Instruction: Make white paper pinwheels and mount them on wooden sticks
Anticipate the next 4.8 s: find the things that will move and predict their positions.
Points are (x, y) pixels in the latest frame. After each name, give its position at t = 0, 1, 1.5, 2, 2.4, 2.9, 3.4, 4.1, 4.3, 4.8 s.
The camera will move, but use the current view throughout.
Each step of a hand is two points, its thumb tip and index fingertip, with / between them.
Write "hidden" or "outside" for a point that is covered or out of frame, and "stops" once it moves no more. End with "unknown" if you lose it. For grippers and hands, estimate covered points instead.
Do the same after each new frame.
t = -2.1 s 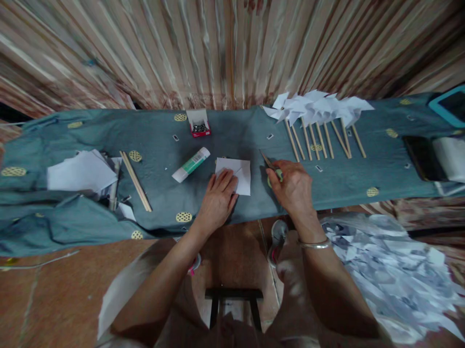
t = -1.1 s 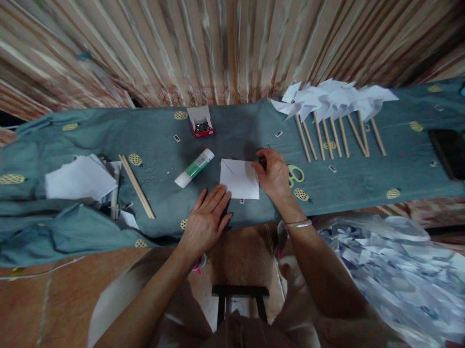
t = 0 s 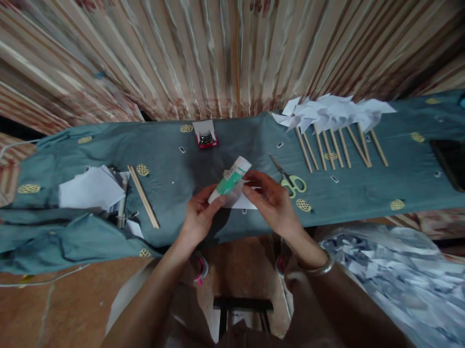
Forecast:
green and white glue stick: (230, 181) (274, 178) (263, 177) (261, 174) (261, 172) (259, 172) (254, 173) (248, 177) (249, 178) (253, 178)
white glue stick cap: (215, 197) (199, 190) stops
left hand: (226, 195)/(225, 188) (206, 193)/(206, 180) (247, 220)/(250, 202) (250, 222)/(248, 200) stops
right hand: (242, 189)/(242, 178) (268, 179)/(268, 186) (248, 188)/(255, 187) (247, 186)/(253, 184) (247, 183)/(254, 183) (245, 184)/(251, 183) (241, 187)/(249, 186) (238, 192)/(242, 187) (240, 192)/(244, 187) (244, 194)/(247, 187)

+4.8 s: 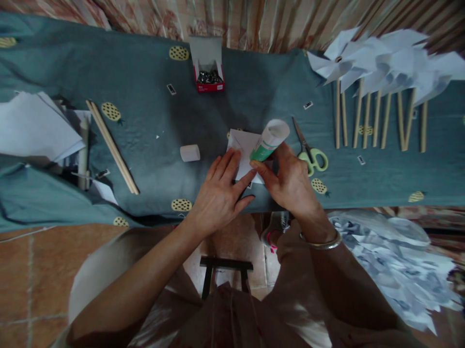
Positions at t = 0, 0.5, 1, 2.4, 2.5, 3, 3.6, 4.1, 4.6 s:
green and white glue stick: (267, 143) (275, 141) (277, 136) (267, 140) (270, 141) (319, 139) (320, 147) (286, 161) (274, 163)
white glue stick cap: (190, 153) (190, 153) (190, 153) (190, 153) (190, 153) (190, 153) (200, 156) (227, 171) (229, 171)
left hand: (253, 199)/(255, 171) (252, 198)/(255, 172) (252, 199)/(255, 172) (253, 197)/(258, 177) (252, 197)/(258, 177) (254, 197)/(256, 172) (209, 166)/(207, 149) (235, 181)/(230, 162) (240, 180)/(234, 161)
right hand: (253, 162)/(257, 154) (257, 161)/(262, 155) (256, 152)/(265, 151) (250, 161)/(258, 157) (251, 161)/(259, 157) (307, 141)/(300, 149) (317, 145)/(306, 148) (281, 163)/(278, 159) (273, 166)/(271, 162)

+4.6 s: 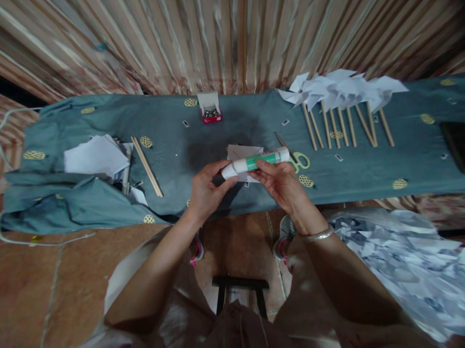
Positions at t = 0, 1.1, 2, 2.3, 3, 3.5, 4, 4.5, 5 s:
white paper square for a pinwheel: (245, 158) (245, 158) (245, 158) (246, 162) (245, 163) (246, 173) stops
green and white glue stick: (260, 161) (252, 166) (206, 153) (203, 156) stops
white glue stick cap: (229, 172) (231, 176) (183, 166) (187, 167) stops
left hand: (237, 177)/(232, 164) (237, 182)/(234, 170) (227, 177)/(220, 159) (251, 186)/(252, 178) (250, 184)/(249, 183) (246, 196)/(249, 193) (246, 198)/(253, 191) (248, 194)/(253, 191) (248, 194)/(252, 191)
right hand: (257, 161)/(258, 161) (242, 170)/(244, 170) (268, 174)/(256, 167) (269, 173)/(255, 167) (270, 178)/(258, 171) (256, 189)/(254, 189) (256, 184)/(255, 187) (257, 185)/(255, 184) (260, 182)/(253, 182)

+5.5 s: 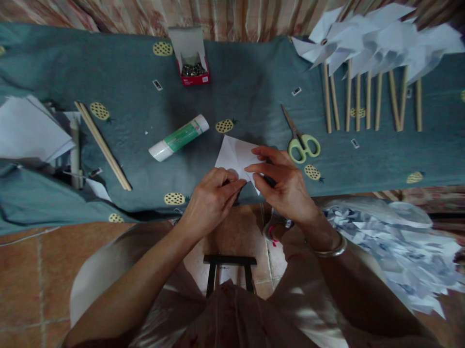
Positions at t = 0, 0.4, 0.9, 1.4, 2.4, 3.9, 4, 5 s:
white paper square for a pinwheel: (242, 163) (242, 163) (241, 160) (242, 162) (233, 160) (243, 170) (243, 171) (242, 164)
right hand: (255, 175)/(245, 173) (255, 175)/(240, 173) (250, 179)/(234, 174) (267, 168)/(250, 149) (269, 176)/(252, 167) (255, 184)/(248, 183) (254, 184)/(246, 183) (246, 189)/(232, 182)

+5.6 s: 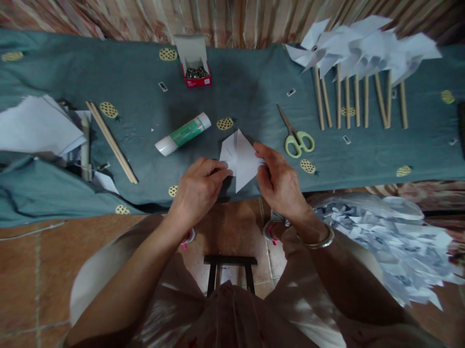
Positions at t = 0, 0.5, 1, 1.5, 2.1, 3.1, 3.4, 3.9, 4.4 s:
left hand: (224, 175)/(231, 173) (241, 186)/(242, 180) (235, 188)/(238, 185) (239, 194)/(249, 183) (240, 192)/(247, 183) (240, 191)/(250, 186) (240, 194)/(250, 193) (240, 198)/(248, 197) (240, 196)/(249, 188)
right hand: (263, 169)/(249, 147) (262, 172)/(247, 154) (260, 181)/(251, 177) (251, 175)/(247, 178) (251, 177)/(248, 174) (251, 178)/(248, 175) (254, 184)/(250, 188) (255, 191)/(249, 189) (252, 179)/(251, 182)

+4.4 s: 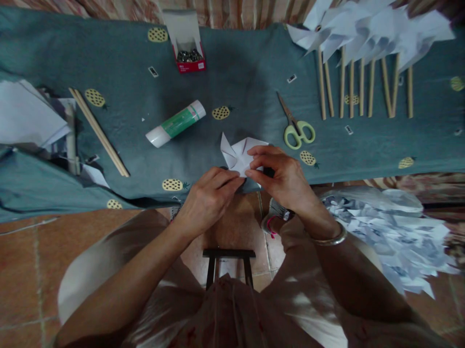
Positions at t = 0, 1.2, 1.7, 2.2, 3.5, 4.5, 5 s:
right hand: (249, 171)/(249, 174) (247, 171)/(238, 165) (250, 172)/(238, 168) (256, 169)/(241, 159) (260, 174)/(252, 169) (253, 171)/(251, 174) (253, 172)/(251, 174)

